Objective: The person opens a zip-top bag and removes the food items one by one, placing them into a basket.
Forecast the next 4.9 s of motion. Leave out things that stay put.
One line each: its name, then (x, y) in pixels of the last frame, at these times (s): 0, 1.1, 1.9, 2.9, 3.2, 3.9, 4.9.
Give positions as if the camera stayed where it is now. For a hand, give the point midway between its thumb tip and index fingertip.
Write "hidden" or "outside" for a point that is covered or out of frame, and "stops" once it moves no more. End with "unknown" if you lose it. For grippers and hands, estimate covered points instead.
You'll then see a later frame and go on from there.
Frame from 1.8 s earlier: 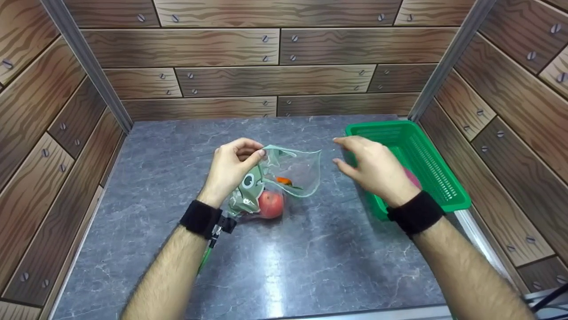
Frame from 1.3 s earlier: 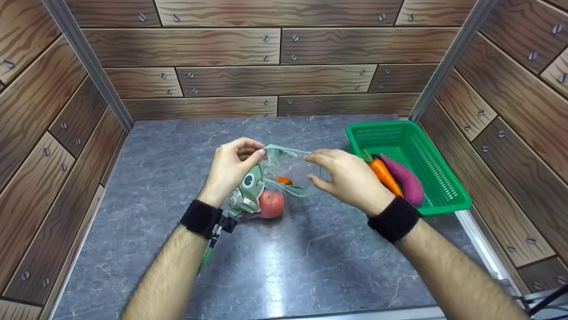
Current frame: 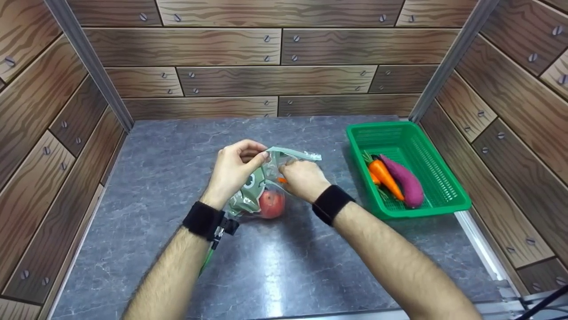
dark purple eggplant: hidden hidden hidden hidden (281, 176) (285, 167) (301, 153)
right hand: (293, 183) (297, 191) (281, 187) (291, 186) (291, 180) (300, 168) (321, 152)

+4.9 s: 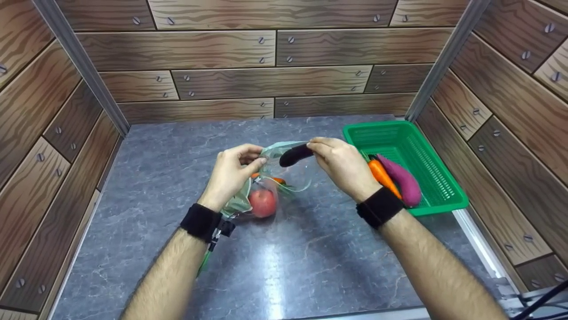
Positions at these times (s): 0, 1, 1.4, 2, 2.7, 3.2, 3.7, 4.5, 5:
dark purple eggplant: (297, 155) (316, 138) (325, 134) (347, 122) (372, 123) (388, 137) (397, 150) (399, 160) (395, 165)
left hand: (275, 161) (267, 153) stops
right hand: (318, 154) (343, 140) (355, 136) (378, 125) (399, 127) (409, 139) (417, 149) (417, 161) (412, 178)

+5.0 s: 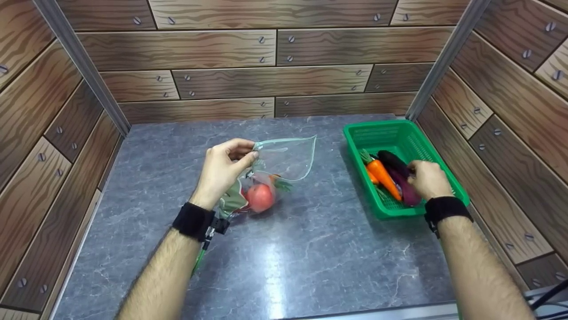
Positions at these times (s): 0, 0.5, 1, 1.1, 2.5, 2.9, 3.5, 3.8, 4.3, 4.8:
left hand: (266, 155) (267, 156) (268, 156) (268, 157) (272, 158) (273, 160) stops
right hand: (412, 177) (408, 178) (392, 160) (385, 156) (301, 170) (290, 172) (284, 178) (286, 184) (291, 193) (290, 185)

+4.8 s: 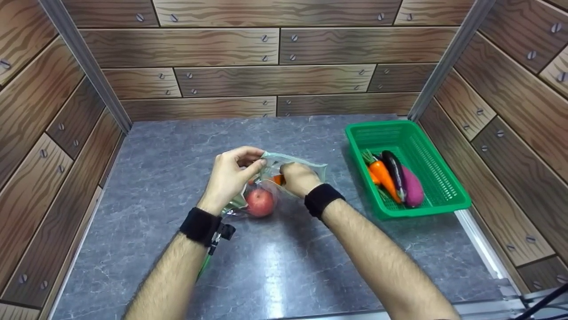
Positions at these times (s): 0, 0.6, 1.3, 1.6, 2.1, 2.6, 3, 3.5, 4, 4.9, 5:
orange carrot with green top: (278, 180) (279, 175) (285, 170) (290, 169) (298, 162) (311, 151) (327, 146) (349, 140) (371, 137) (396, 154) (394, 158)
right hand: (292, 185) (297, 178) (303, 172) (309, 169) (322, 163) (338, 153) (354, 147) (378, 142) (401, 141) (417, 157) (415, 160)

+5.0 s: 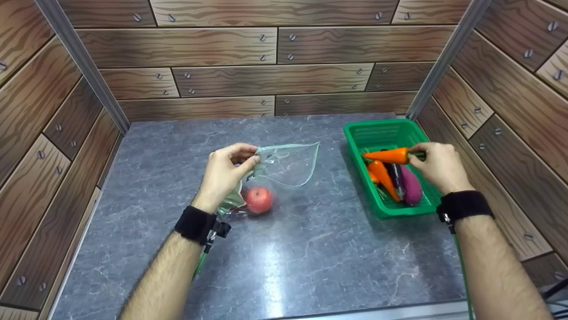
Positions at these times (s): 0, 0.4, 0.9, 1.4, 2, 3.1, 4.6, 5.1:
clear zip-top bag with green print: (272, 172) (271, 173) (272, 173) (271, 173) (272, 173) (271, 174) (267, 180) (269, 184)
orange carrot with green top: (392, 156) (388, 164) (388, 173) (383, 177) stops
left hand: (269, 159) (268, 159) (269, 160) (269, 160) (270, 161) (271, 162) (274, 167) (276, 170)
right hand: (413, 159) (407, 167) (409, 179) (404, 190) (372, 167) (291, 176) (275, 195) (269, 213)

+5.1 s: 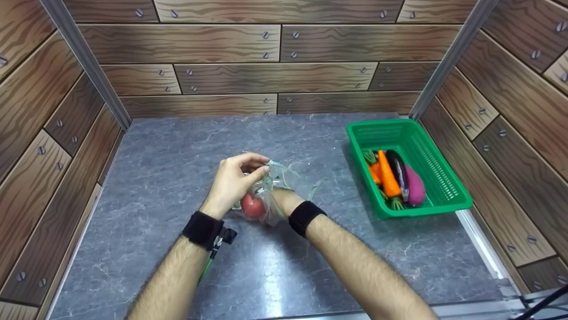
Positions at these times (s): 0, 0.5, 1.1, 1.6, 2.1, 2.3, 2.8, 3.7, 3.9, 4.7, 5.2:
red apple: (254, 205) (261, 199) (281, 182) (286, 176) (296, 170) (303, 165) (327, 150) (379, 147) (384, 154) (383, 174) (382, 173)
right hand: (270, 212) (275, 197) (287, 187) (294, 181) (303, 176) (310, 171) (334, 155) (381, 152) (387, 159) (385, 180) (382, 172)

